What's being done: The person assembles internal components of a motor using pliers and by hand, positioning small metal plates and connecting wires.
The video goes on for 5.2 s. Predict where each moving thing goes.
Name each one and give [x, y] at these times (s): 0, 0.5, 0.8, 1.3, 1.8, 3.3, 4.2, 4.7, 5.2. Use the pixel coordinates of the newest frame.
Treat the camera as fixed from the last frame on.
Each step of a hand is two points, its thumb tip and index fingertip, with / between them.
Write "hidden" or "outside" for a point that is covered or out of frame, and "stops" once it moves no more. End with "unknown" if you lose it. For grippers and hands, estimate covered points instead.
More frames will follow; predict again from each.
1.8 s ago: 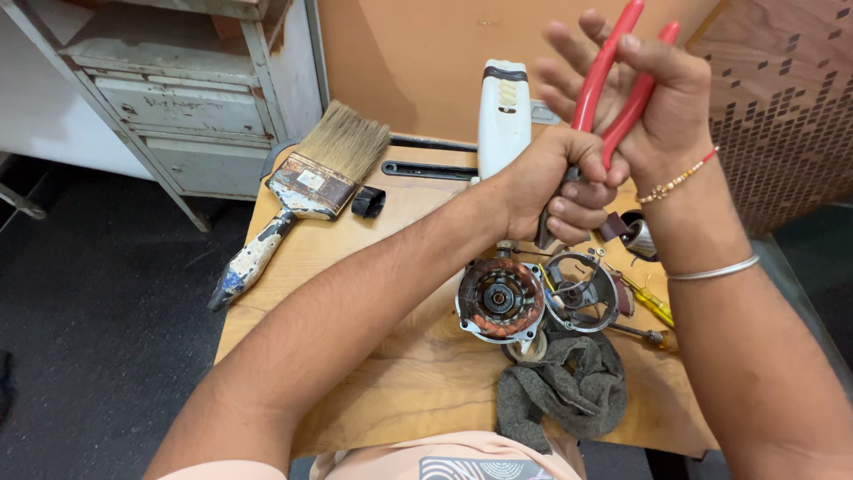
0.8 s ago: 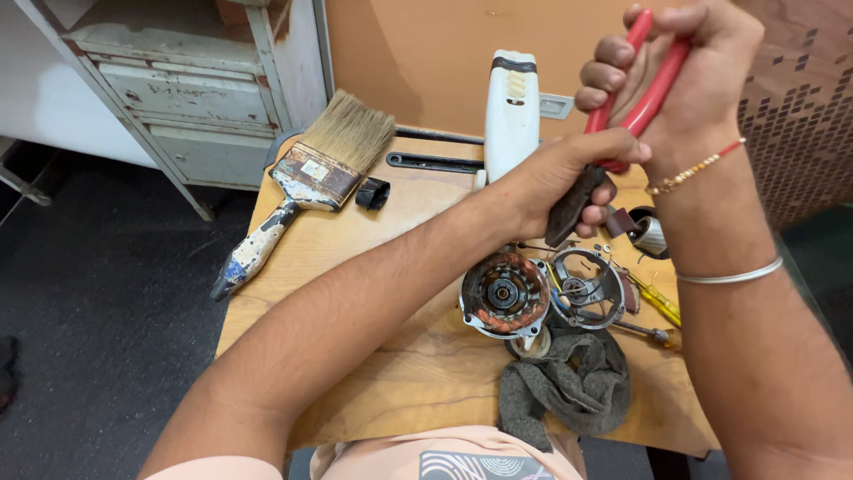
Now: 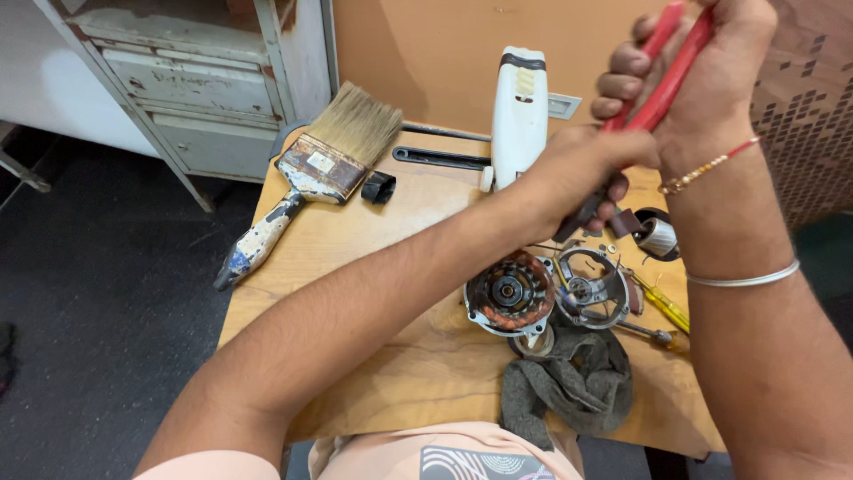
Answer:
red-handled pliers: [626, 123] [618, 134] [611, 133] [616, 129] [607, 123] [635, 150] [621, 158] [624, 157] [649, 160]
left hand: [643, 154]/[630, 170] [636, 168]/[636, 184] [643, 175]/[625, 181] [635, 161]/[624, 173] [633, 156]/[637, 171] [550, 260]/[539, 256] stops
right hand: outside/[657, 36] [660, 17]/[638, 33] outside/[671, 42] [693, 5]/[658, 42] [641, 34]/[626, 28] [714, 42]/[695, 66] [704, 79]/[656, 63] [696, 65]/[673, 65] [744, 47]/[710, 87]

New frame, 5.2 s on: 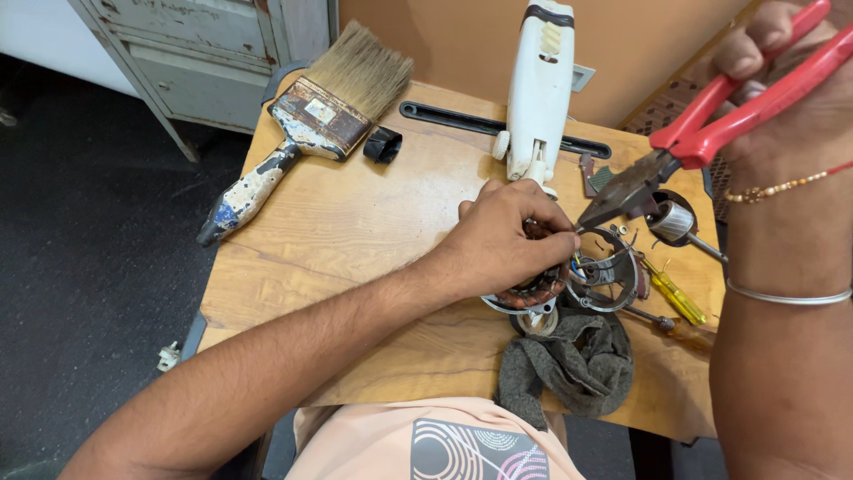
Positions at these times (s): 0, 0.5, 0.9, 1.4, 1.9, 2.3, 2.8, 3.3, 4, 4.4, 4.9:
red-handled pliers: [693, 139] [656, 135] [671, 115] [661, 147] [664, 149] [659, 150] [662, 149] [661, 150] [661, 114] [677, 118] [676, 106]
left hand: [575, 246]/[566, 241] [622, 187]/[580, 204] [645, 173]/[614, 196] [626, 202]/[590, 218] [630, 199]/[597, 216] [623, 202]/[588, 215] [622, 201]/[583, 218] [623, 202]/[592, 218] [697, 158]/[652, 158] [722, 146]/[683, 163] [699, 144]/[697, 155]
right hand: [831, 10]/[782, 57] [768, 7]/[785, 46] outside/[793, 30] [771, 18]/[750, 84] [776, 33]/[723, 54] [771, 39]/[707, 45] [763, 36]/[731, 70] [763, 28]/[734, 77] outside/[756, 49] outside/[744, 39] outside/[744, 7]

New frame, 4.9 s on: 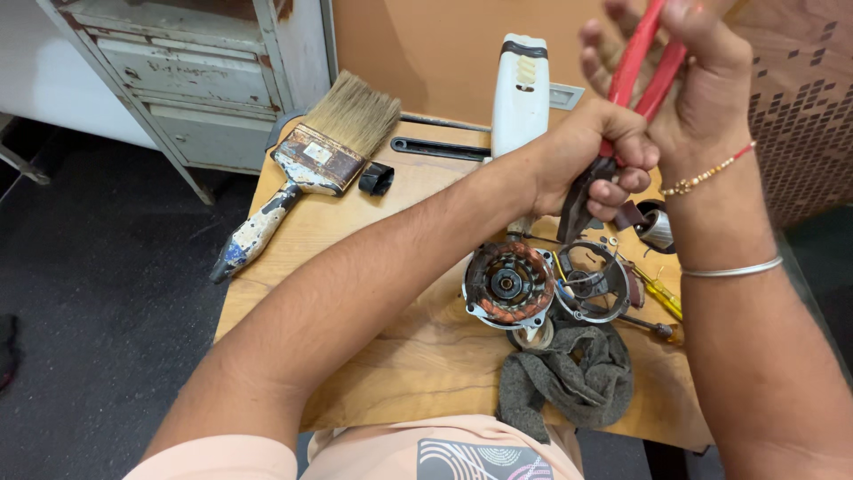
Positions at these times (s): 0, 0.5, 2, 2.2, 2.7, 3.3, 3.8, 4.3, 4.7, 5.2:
red-handled pliers: [624, 120] [643, 119] [652, 115] [642, 116] [646, 124] [637, 128] [632, 127] [644, 122] [632, 132] [633, 137]
thin motor lead wires: [557, 259] [559, 254] [558, 256] [555, 255] [550, 249] [548, 247] [554, 255] [556, 260] [557, 255] [552, 233]
left hand: [646, 152]/[646, 162] [670, 155]/[642, 168] [671, 146]/[652, 161] [679, 134]/[662, 156] [688, 151]/[648, 149] [673, 150]/[653, 165] [645, 162]/[647, 180] [650, 168]/[647, 185] [646, 153]/[625, 185] [557, 243]/[540, 244]
right hand: [689, 8]/[672, 30] outside/[709, 45] outside/[723, 35] outside/[717, 30] outside/[734, 44] outside/[722, 29] [705, 36]/[696, 15] outside/[710, 50] [718, 16]/[690, 38] [748, 5]/[717, 37]

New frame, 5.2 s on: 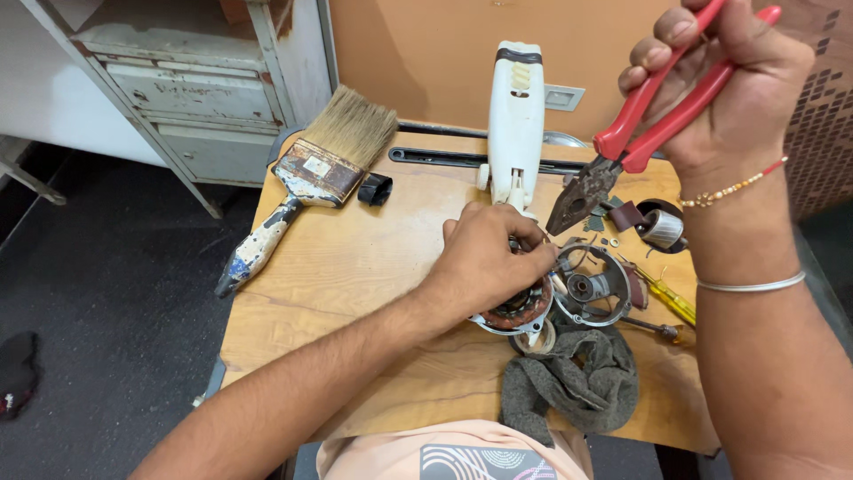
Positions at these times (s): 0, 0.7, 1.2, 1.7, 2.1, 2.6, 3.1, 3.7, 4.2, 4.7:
red-handled pliers: [629, 144] [627, 143] [649, 144] [620, 149] [619, 154] [629, 146] [612, 150] [778, 90] [805, 308] [811, 372]
right hand: [741, 8]/[710, 41] [718, 6]/[708, 42] [787, 28]/[715, 37] [744, 38]/[669, 42] [734, 31]/[692, 54] outside/[741, 60] [700, 26]/[715, 54] [787, 24]/[778, 51] outside/[843, 245] [770, 308]/[780, 288]

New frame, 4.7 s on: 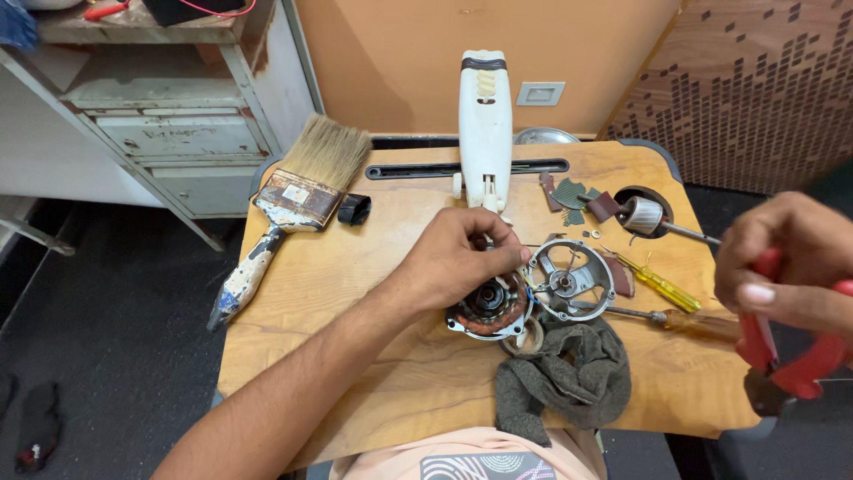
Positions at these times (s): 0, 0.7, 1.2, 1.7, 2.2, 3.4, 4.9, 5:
red-handled pliers: [786, 349] [767, 231] [724, 213] [681, 196] [639, 179] stops
thin motor lead wires: [525, 253] [531, 275] [545, 290] [567, 298] [551, 276] stops
left hand: [525, 256]/[517, 258] [517, 230]/[513, 231] [536, 294]/[534, 281] [556, 310]/[543, 293] [543, 293]/[540, 287] [536, 291]/[539, 279] stops
right hand: [745, 287]/[753, 267] [669, 127]/[675, 121] [564, 136]/[579, 131] [548, 155]/[565, 138] [585, 274]/[573, 252] [561, 275]/[558, 263] [557, 278]/[554, 249] [558, 277]/[555, 258]

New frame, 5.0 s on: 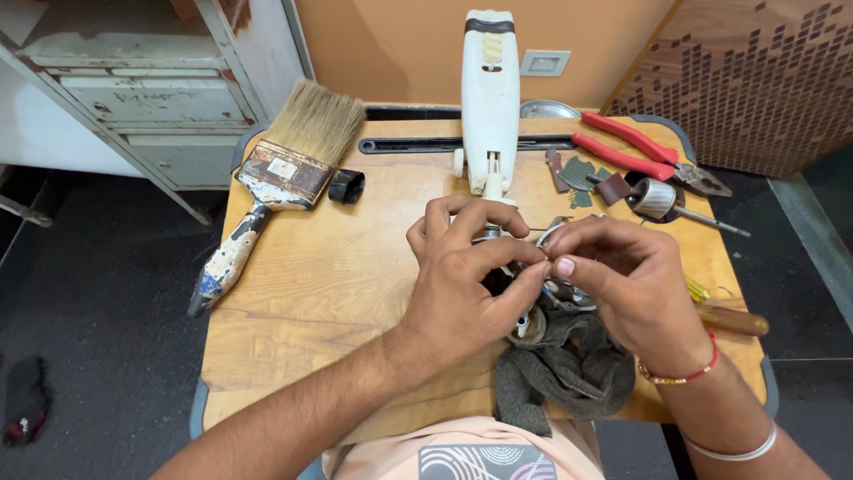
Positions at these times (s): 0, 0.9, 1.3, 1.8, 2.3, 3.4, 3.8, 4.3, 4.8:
left hand: [539, 277]/[536, 267] [541, 278]/[538, 268] [540, 279]/[536, 270] [538, 281]/[536, 271] [539, 280]/[537, 273] [534, 263]/[533, 249] [533, 277]/[554, 241] [537, 269]/[541, 248] [540, 268]/[540, 252]

